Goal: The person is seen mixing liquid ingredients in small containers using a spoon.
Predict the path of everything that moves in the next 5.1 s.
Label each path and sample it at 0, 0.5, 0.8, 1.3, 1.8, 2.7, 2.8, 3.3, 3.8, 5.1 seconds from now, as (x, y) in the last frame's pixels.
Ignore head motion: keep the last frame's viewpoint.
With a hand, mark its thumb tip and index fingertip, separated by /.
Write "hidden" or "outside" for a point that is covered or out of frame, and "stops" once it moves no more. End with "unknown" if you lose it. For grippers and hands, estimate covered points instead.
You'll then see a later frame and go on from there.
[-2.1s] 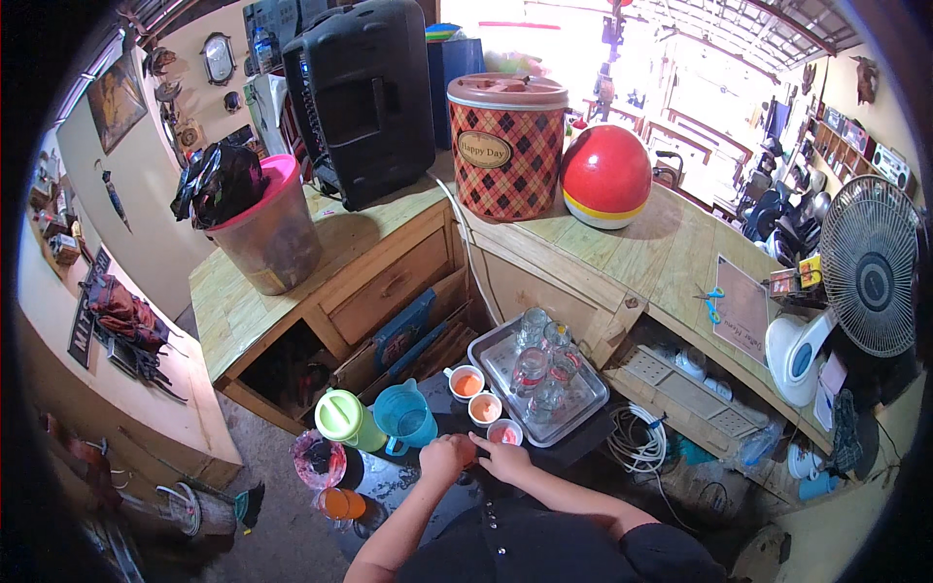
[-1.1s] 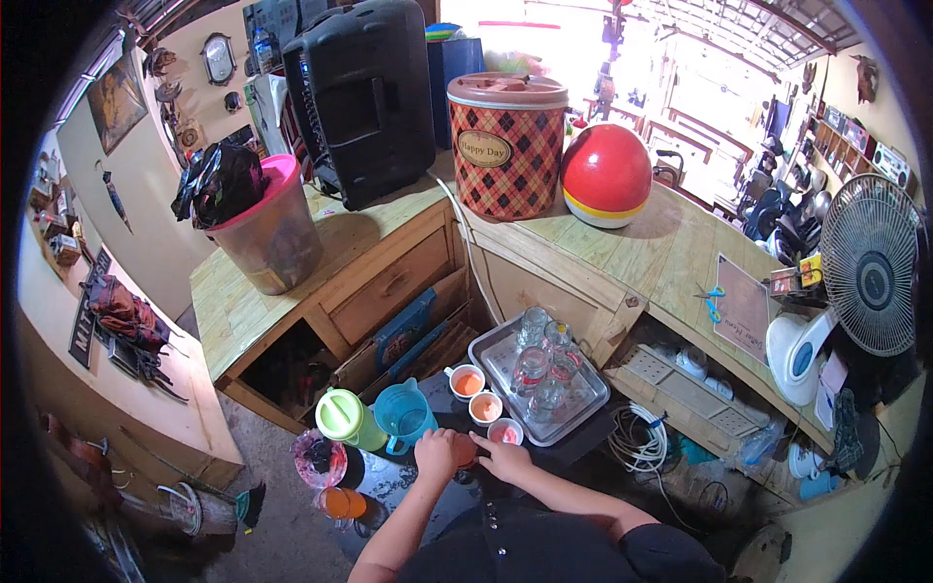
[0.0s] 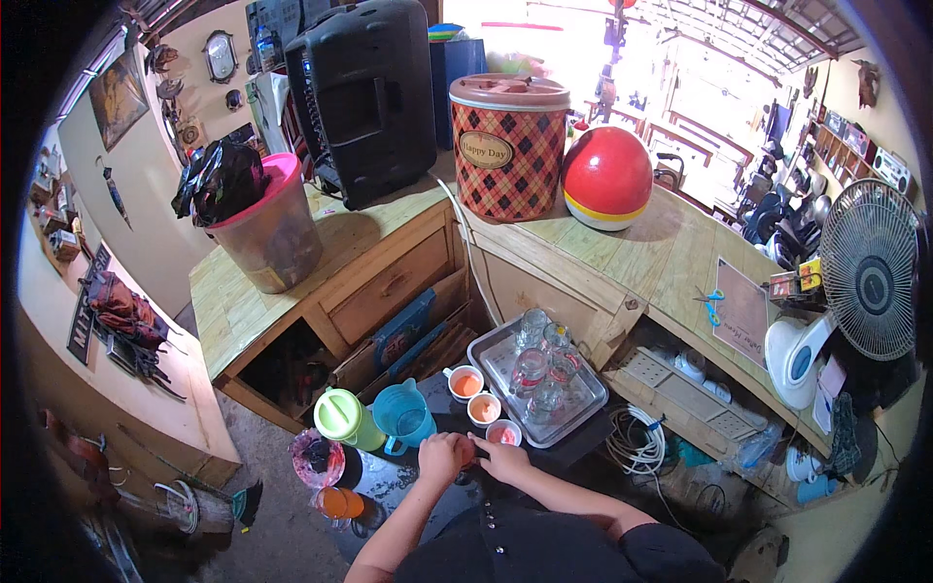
metal spoon: hidden hidden hidden hidden (454, 444) (458, 441) (459, 440) (454, 445) (450, 450) (389, 483)
left hand: (464, 445)/(464, 441) (457, 443)/(456, 440) (460, 442)/(459, 437) (462, 447)/(462, 442) (459, 442)/(457, 438) (469, 444)/(467, 441) (463, 441)/(461, 437) (460, 448)/(458, 442) (457, 453)/(455, 447) (361, 504)/(371, 500)

